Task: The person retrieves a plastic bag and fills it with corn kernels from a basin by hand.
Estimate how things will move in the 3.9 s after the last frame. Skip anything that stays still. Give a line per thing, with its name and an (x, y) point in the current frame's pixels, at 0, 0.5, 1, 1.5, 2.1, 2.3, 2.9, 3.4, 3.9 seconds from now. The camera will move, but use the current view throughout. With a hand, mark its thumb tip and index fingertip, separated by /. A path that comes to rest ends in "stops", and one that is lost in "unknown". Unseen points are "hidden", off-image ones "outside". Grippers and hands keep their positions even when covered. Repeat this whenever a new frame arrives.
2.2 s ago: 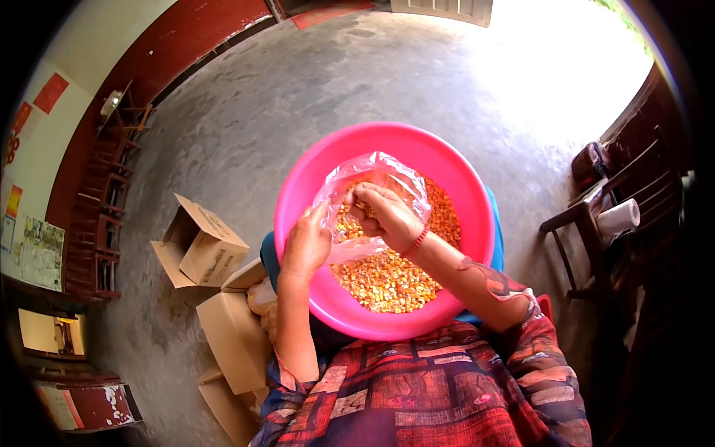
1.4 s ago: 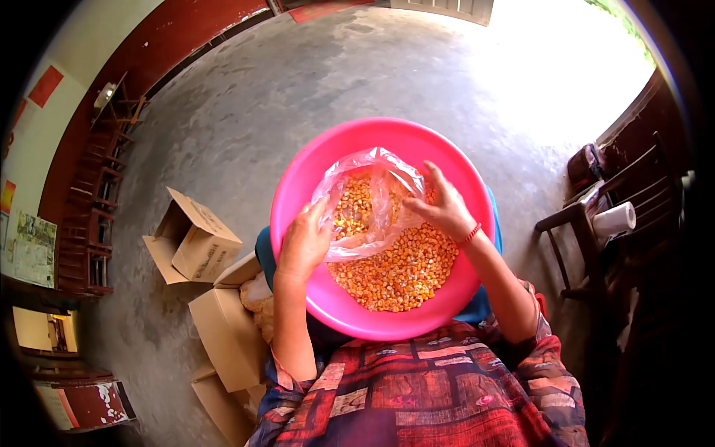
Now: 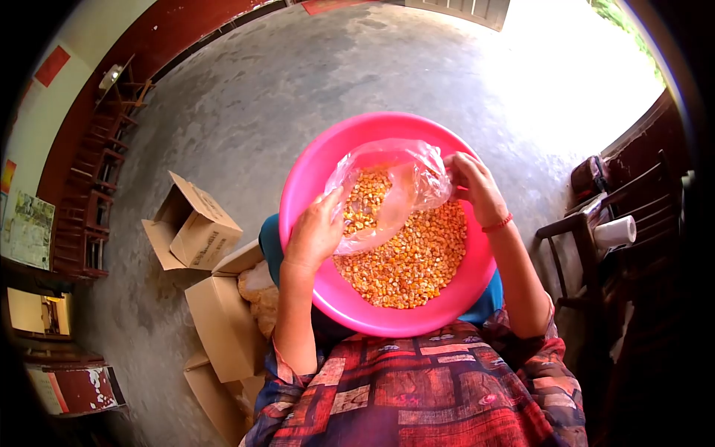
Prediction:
handful of yellow corn kernels: hidden hidden hidden (400, 281) (366, 201) (371, 215) (383, 253) (392, 281) (389, 263)
right hand: (455, 158)/(443, 164) (447, 236)/(449, 232) (393, 301)/(400, 295) (386, 270)/(394, 286) (360, 184)/(351, 196) (370, 209)/(367, 225) (377, 283)/(377, 270) (380, 285)/(384, 290) (371, 248)/(376, 267)

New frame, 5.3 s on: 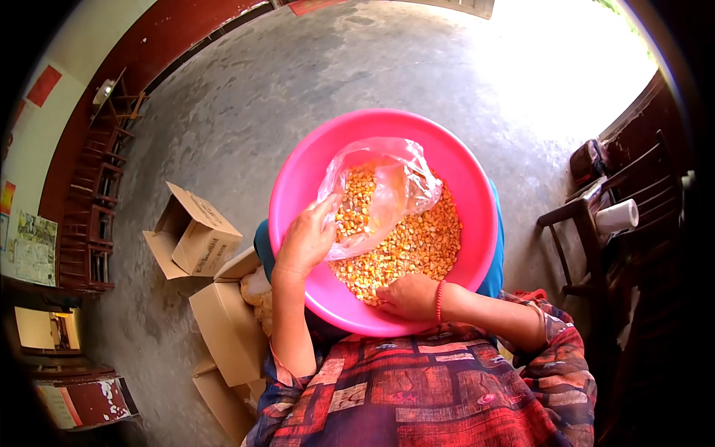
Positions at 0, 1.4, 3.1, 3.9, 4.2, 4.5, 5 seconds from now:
handful of yellow corn kernels: hidden (358, 203) (383, 298) (378, 248) (352, 200) (359, 225) (368, 263)
right hand: (382, 305)/(391, 298) (351, 185)/(343, 198) (374, 307)/(381, 307) (381, 223)/(359, 234) (354, 187)/(337, 182) (359, 213)/(347, 225) (358, 287)/(356, 278)

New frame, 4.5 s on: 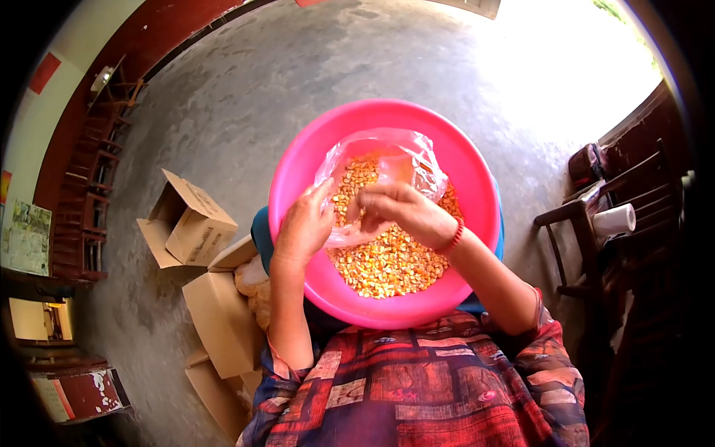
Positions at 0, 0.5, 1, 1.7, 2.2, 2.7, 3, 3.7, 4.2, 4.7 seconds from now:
handful of yellow corn kernels: (361, 215) (370, 254) (376, 287) (368, 258) (350, 209) (362, 236) (368, 251) (382, 283) (384, 259) hidden
right hand: (365, 202)/(351, 213) (358, 279)/(355, 270) (364, 292)/(373, 293) (359, 242)/(347, 249) (344, 196)/(333, 191) (379, 267)/(373, 262) (374, 276)/(372, 267) (370, 295)/(376, 296) (371, 241)/(360, 249) (341, 209)/(332, 200)

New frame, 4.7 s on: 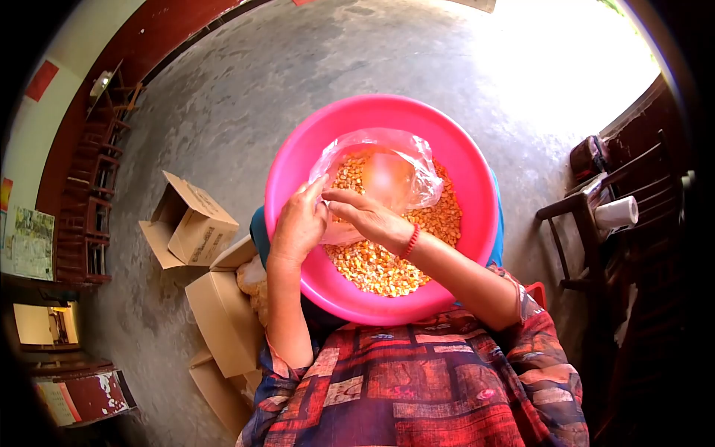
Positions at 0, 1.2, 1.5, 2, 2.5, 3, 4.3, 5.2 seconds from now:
handful of yellow corn kernels: hidden hidden (411, 279) (399, 248) (348, 209) hidden (399, 252) hidden
right hand: (335, 205)/(327, 197) (413, 279)/(412, 276) (409, 285)/(410, 284) (399, 234)/(387, 243) (348, 200)/(335, 196) (416, 221)/(409, 219) (395, 235)/(380, 245) (400, 239)/(396, 245)

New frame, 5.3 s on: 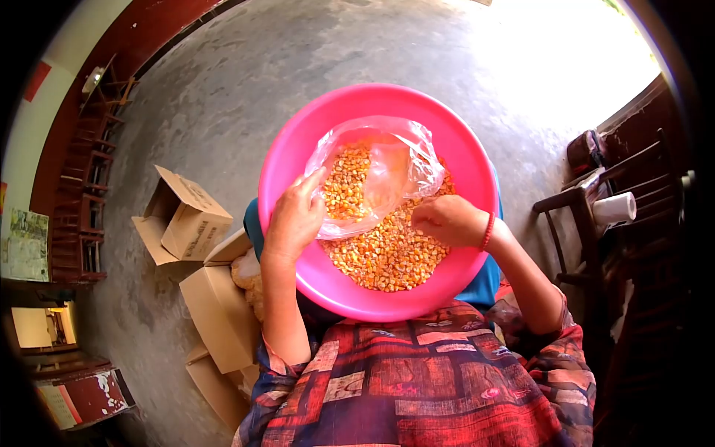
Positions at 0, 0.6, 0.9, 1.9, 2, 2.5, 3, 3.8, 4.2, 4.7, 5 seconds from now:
handful of yellow corn kernels: hidden hidden (395, 277) (394, 243) (378, 232) hidden hidden (378, 270) stops
right hand: (420, 227)/(417, 229) (409, 262)/(415, 257) (393, 282)/(396, 277) (387, 225)/(378, 233) (373, 212)/(361, 219) (346, 205)/(333, 193) (412, 224)/(402, 213) (375, 275)/(377, 271) (379, 284)/(376, 282) stops

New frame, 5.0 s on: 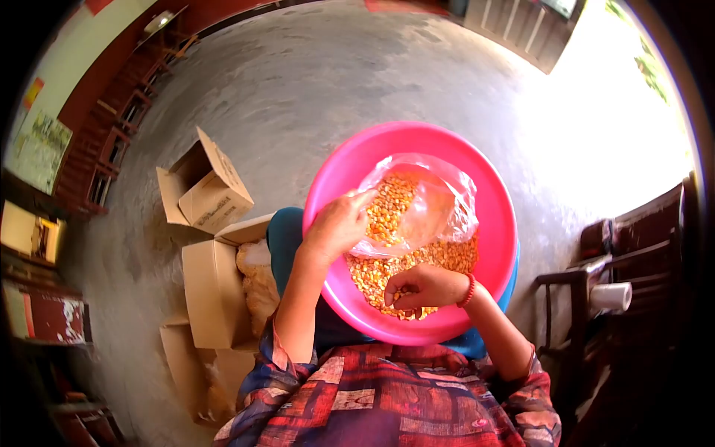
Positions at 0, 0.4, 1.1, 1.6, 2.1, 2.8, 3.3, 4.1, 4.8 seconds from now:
clear plastic bag: (411, 206) (397, 207) (401, 211) (404, 216) (412, 184) (403, 186) (420, 169) (421, 173) (426, 168)
left hand: (364, 210)/(373, 192) (359, 213)/(375, 191) (363, 210)/(379, 193) (362, 198)/(383, 176) (376, 125)/(389, 84) (385, 188)/(386, 131) (378, 175)/(388, 118) (376, 182)/(386, 137) (409, 159)/(412, 145)
right hand: (397, 306)/(392, 304) (399, 208)/(390, 189) (456, 235)/(453, 224) (489, 229)/(487, 223) (534, 177)/(536, 163) (418, 185)/(426, 155) (463, 157)/(454, 150) (434, 180)/(432, 174) (467, 151)/(453, 145)

